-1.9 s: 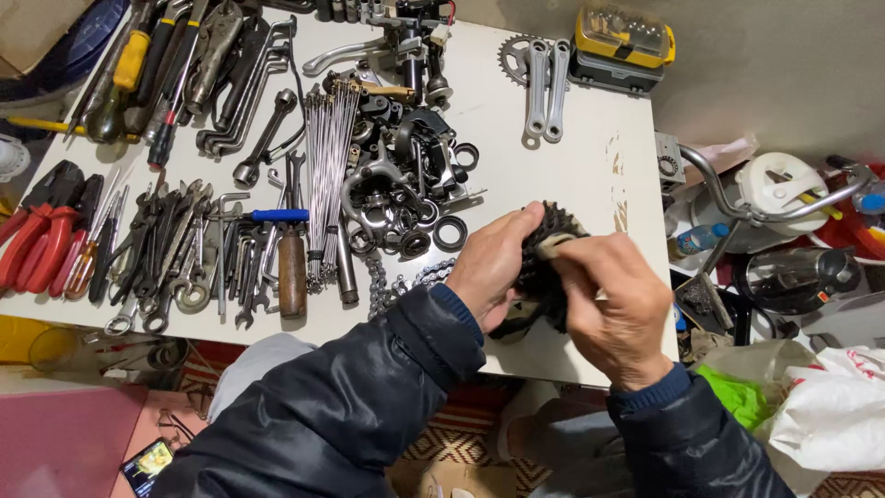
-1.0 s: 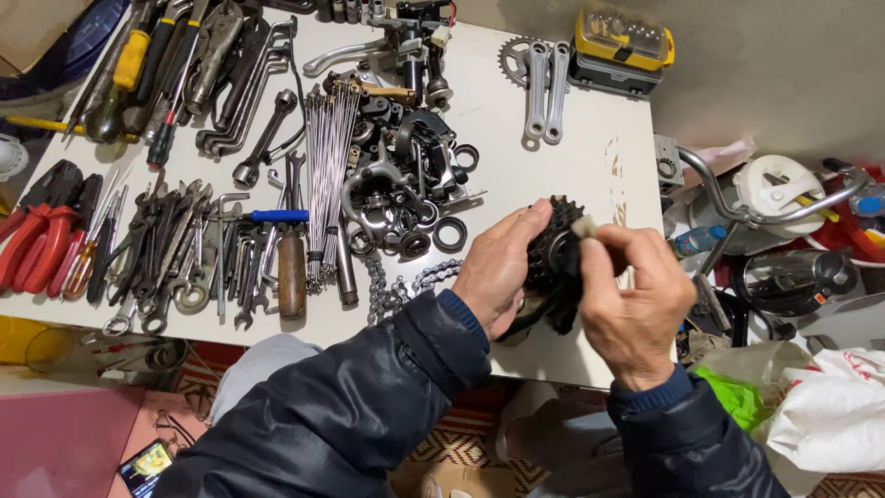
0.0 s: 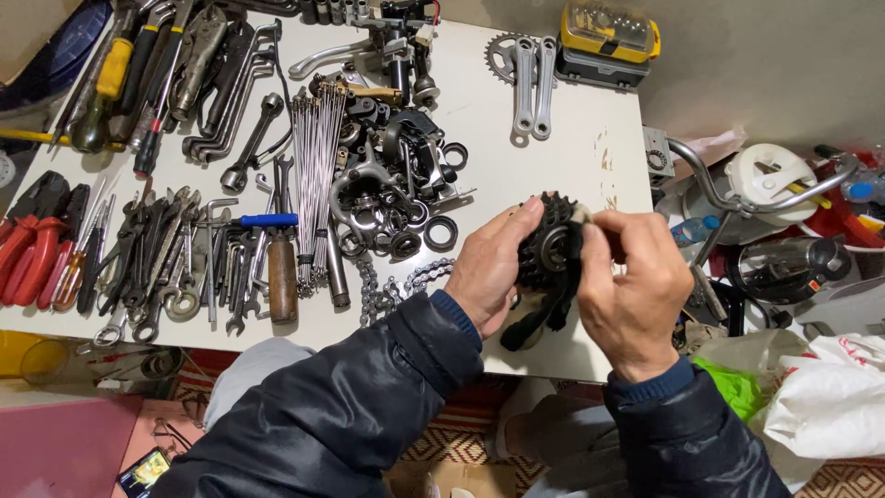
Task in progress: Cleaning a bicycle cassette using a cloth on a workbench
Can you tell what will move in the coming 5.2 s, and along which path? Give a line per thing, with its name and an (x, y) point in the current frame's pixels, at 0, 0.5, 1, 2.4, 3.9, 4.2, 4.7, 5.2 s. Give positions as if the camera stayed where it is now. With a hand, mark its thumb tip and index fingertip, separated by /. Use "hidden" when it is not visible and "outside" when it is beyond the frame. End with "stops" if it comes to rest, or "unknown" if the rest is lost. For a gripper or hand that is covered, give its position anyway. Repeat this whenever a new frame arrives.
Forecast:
dark metal bicycle cassette: (549, 245) (543, 246) (544, 251) (533, 233) (529, 237) (535, 242) (537, 249) (537, 250)
left hand: (539, 199)/(551, 209) (538, 200)/(550, 207) (540, 214)/(546, 216) (512, 195)/(520, 196) (511, 202)/(520, 204) (511, 203)/(523, 203) (521, 211)/(528, 208) (527, 213)/(532, 211)
right hand: (597, 221)/(591, 217) (572, 227)/(573, 219) (576, 233)/(574, 228) (563, 248)/(562, 241) (535, 260)/(543, 249) (564, 260)/(568, 251) (583, 252)/(583, 243) (563, 258)/(563, 248)

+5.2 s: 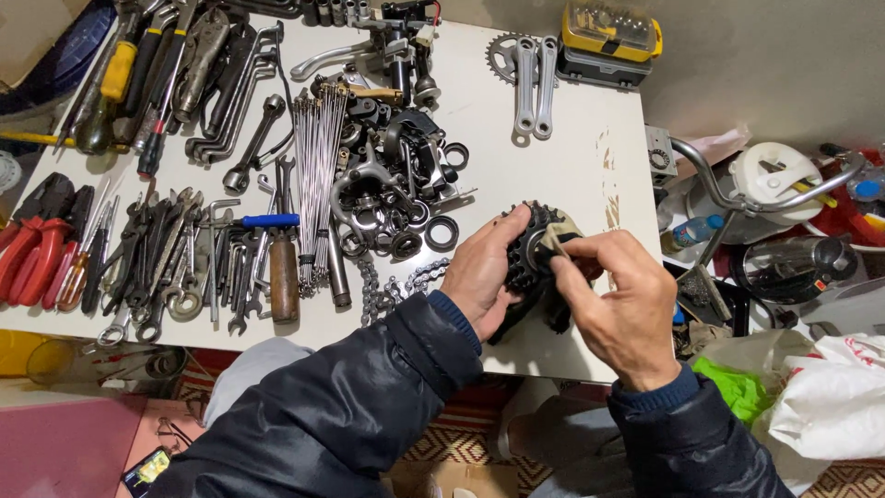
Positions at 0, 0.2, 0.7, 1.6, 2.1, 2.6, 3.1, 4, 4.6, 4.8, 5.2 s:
black and beige striped cloth: (552, 297) (551, 299) (547, 305) (538, 305) (550, 300) (536, 304) (547, 301) (547, 300) (527, 305) stops
left hand: (525, 211)/(530, 210) (532, 210)/(538, 209) (540, 222)/(544, 235) (534, 216)/(539, 226) (537, 209)/(542, 214) (534, 215)/(536, 219) (534, 211)/(542, 216) (528, 209)/(534, 216) (527, 209)/(527, 207) (534, 212)/(530, 201) (539, 215)/(537, 207)
right hand: (560, 256)/(561, 246) (571, 244)/(575, 235) (566, 248)/(556, 244) (559, 252)/(558, 250) (578, 253)/(573, 246) (561, 254)/(544, 253) (565, 260)/(557, 257) (564, 253)/(563, 243) (545, 274)/(540, 271) (543, 268)/(542, 266) (549, 281)/(542, 280)

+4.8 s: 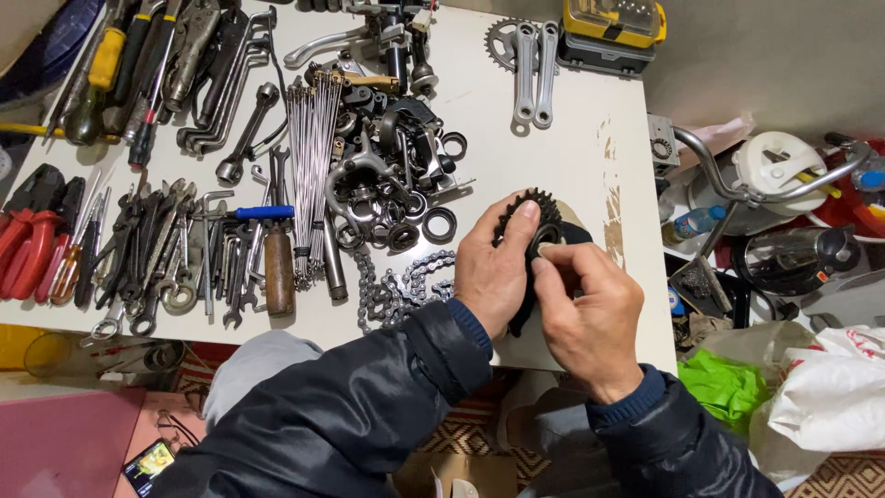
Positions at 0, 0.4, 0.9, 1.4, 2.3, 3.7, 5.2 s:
dark metal bicycle cassette: (539, 232) (540, 241) (547, 250) (532, 251) (539, 244) (545, 244) (536, 234)
black and beige striped cloth: (527, 299) (527, 298) (547, 298) (568, 233) (569, 287) (573, 285) (559, 286)
left hand: (534, 201)/(529, 190) (538, 204)/(537, 197) (544, 211)/(545, 210) (534, 213)/(540, 223) (536, 198)/(536, 215) (575, 235)/(560, 225) (531, 201)/(528, 218)
right hand: (543, 259)/(541, 257) (549, 272)/(541, 271) (581, 255)/(570, 254) (548, 261)/(535, 264) (592, 253)/(595, 236) (591, 235)/(598, 227) (584, 236)/(592, 223)

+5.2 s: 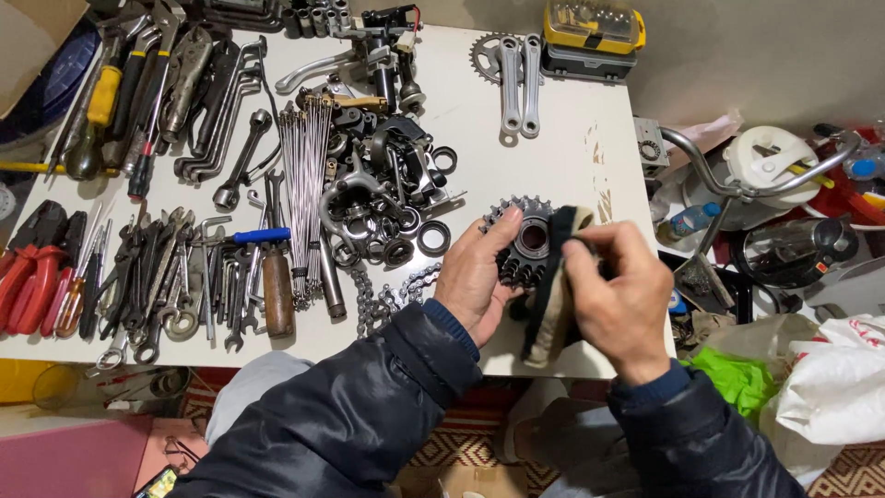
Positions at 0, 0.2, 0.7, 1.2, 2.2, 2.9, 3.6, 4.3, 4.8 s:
dark metal bicycle cassette: (526, 242) (527, 241) (527, 243) (539, 244) (492, 211) (496, 226) (525, 244) (541, 253) (549, 264)
black and beige striped cloth: (552, 292) (567, 281) (559, 287) (588, 280) (572, 272) (580, 262) (572, 279) (591, 281) (594, 285)
left hand: (518, 211)/(518, 227) (521, 211)/(522, 221) (523, 215)/(526, 218) (562, 254)/(541, 225) (502, 218)/(482, 211) (501, 230)/(485, 222) (546, 239)/(529, 232) (548, 260)/(531, 238) (572, 277)/(557, 247)
right hand: (572, 242)/(579, 228) (589, 236)/(595, 213) (572, 246)/(574, 233) (627, 223)/(634, 215) (635, 247)/(632, 217) (631, 235)/(629, 215) (575, 248)/(586, 225) (604, 234)/(610, 212) (597, 223)/(607, 198)

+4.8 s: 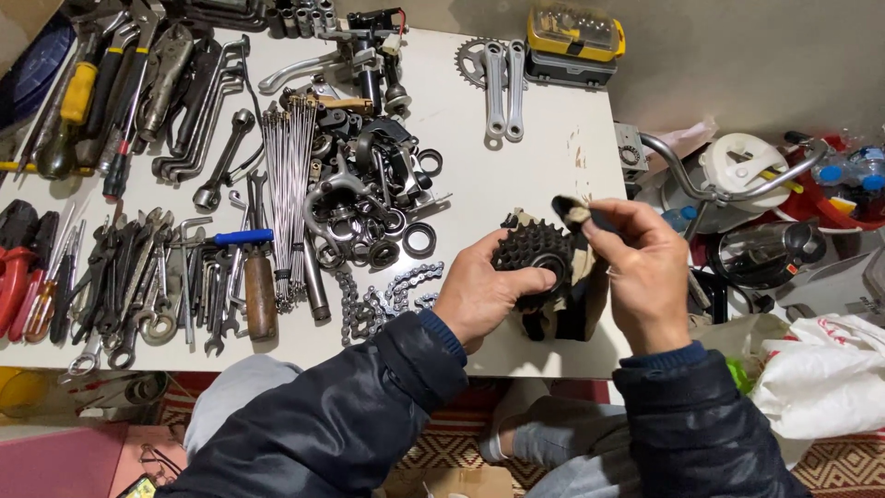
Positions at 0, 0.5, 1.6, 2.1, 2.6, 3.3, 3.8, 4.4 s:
dark metal bicycle cassette: (535, 264) (534, 275) (542, 281) (532, 267) (536, 266) (536, 263) stops
black and beige striped cloth: (579, 285) (576, 290) (589, 271) (571, 295) (572, 295) (591, 266) (582, 283) (576, 277)
left hand: (558, 277)/(543, 248) (553, 293)/(538, 257) (559, 295)/(548, 260) (553, 275)/(539, 248) (556, 276)/(542, 247) (554, 266)/(539, 243) (557, 266)/(543, 246) (543, 248)/(538, 246)
right hand: (582, 223)/(592, 199) (572, 236)/(571, 216) (590, 230)/(594, 213) (583, 260)/(578, 243) (583, 251)/(581, 233) (613, 231)/(618, 216) (599, 231)/(600, 224) (580, 252)/(592, 235)

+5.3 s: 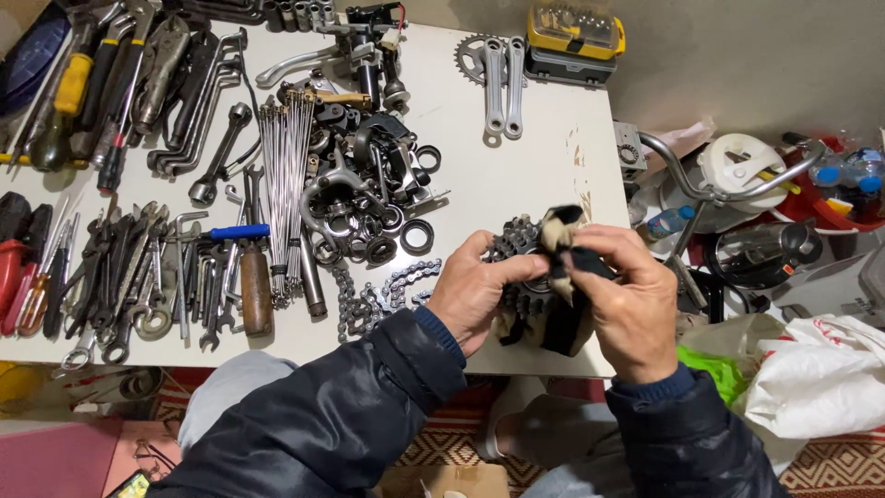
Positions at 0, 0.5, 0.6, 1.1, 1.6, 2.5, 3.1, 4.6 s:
black and beige striped cloth: (563, 281) (554, 282) (557, 281) (585, 275) (560, 275) (566, 274) (566, 281) (556, 298)
left hand: (544, 261)/(522, 255) (546, 259)/(521, 252) (550, 261)/(524, 254) (535, 248)/(512, 249) (539, 246)/(518, 250) (546, 255)/(524, 260) (527, 240)/(507, 238) (555, 276)/(539, 253)
right hand: (560, 258)/(570, 240) (558, 267)/(570, 248) (558, 261)/(572, 244) (615, 224)/(615, 219) (559, 243)/(573, 223) (569, 248)/(582, 231) (556, 264)/(566, 248) (573, 260)/(559, 252)

